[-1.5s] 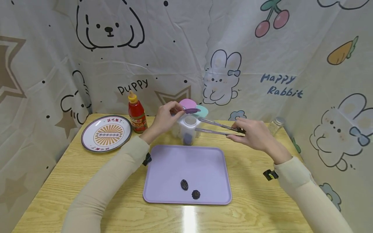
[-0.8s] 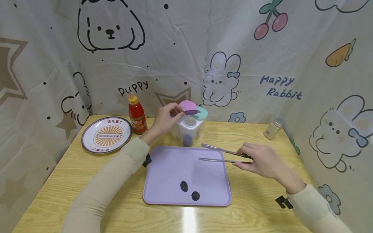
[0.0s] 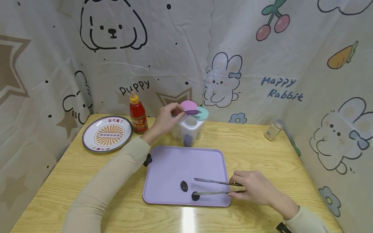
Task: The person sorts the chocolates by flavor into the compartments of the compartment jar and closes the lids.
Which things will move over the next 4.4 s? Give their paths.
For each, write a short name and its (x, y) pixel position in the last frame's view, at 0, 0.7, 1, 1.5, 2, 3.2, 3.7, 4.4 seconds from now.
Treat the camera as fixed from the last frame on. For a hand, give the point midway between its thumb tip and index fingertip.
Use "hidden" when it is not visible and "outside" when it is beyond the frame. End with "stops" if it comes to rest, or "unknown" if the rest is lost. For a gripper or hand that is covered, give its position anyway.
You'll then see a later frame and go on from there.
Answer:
metal tongs: (220, 188) (219, 193) (218, 194) (218, 189) (220, 177) (216, 128) (213, 124) (212, 125)
dark chocolate: (195, 196) (195, 196) (195, 196) (196, 188) (198, 175) (195, 121) (192, 118) hidden
right hand: (227, 188) (226, 194) (225, 195) (226, 191) (228, 180) (224, 134) (220, 129) (220, 130)

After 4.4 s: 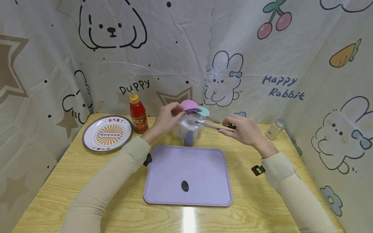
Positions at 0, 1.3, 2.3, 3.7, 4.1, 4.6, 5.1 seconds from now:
metal tongs: (213, 124) (219, 166) (208, 187) (206, 179) (211, 174) (222, 151) (219, 129)
dark oval chocolate: (185, 186) (185, 186) (185, 186) (183, 178) (188, 172) (197, 145) (195, 122)
right hand: (221, 129) (225, 169) (216, 187) (216, 181) (220, 176) (230, 156) (229, 135)

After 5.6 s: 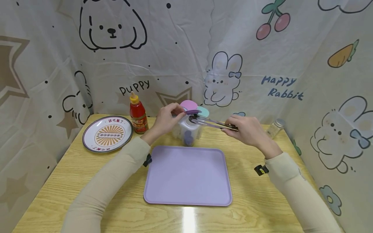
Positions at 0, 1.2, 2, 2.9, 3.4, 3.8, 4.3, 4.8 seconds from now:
metal tongs: (214, 124) (234, 133) (243, 142) (244, 146) (240, 145) stops
left hand: (185, 113) (185, 113) (185, 113) (185, 113) (185, 114) (184, 114) (185, 115) (187, 122)
right hand: (223, 129) (240, 138) (245, 145) (243, 149) (236, 133) (215, 120) (195, 115) (193, 125)

